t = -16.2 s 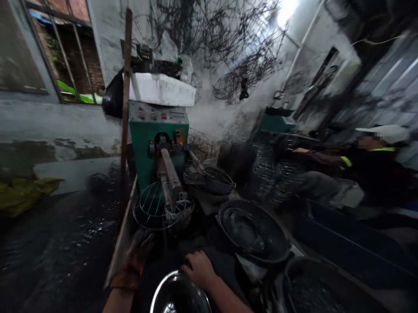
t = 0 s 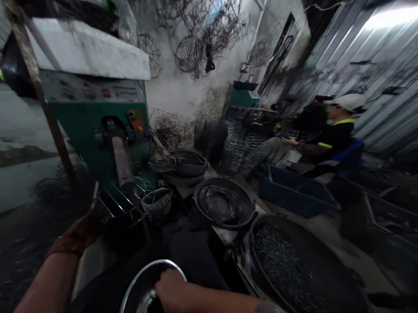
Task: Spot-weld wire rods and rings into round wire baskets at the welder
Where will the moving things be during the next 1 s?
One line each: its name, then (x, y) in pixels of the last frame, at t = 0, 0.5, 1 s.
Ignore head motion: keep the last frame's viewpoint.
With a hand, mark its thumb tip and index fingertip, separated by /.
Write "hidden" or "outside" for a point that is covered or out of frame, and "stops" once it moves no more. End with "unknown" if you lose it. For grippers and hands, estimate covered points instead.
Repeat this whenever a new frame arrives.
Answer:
right hand: (161, 308)/(163, 301) (157, 293)/(153, 291) (130, 240)/(136, 236)

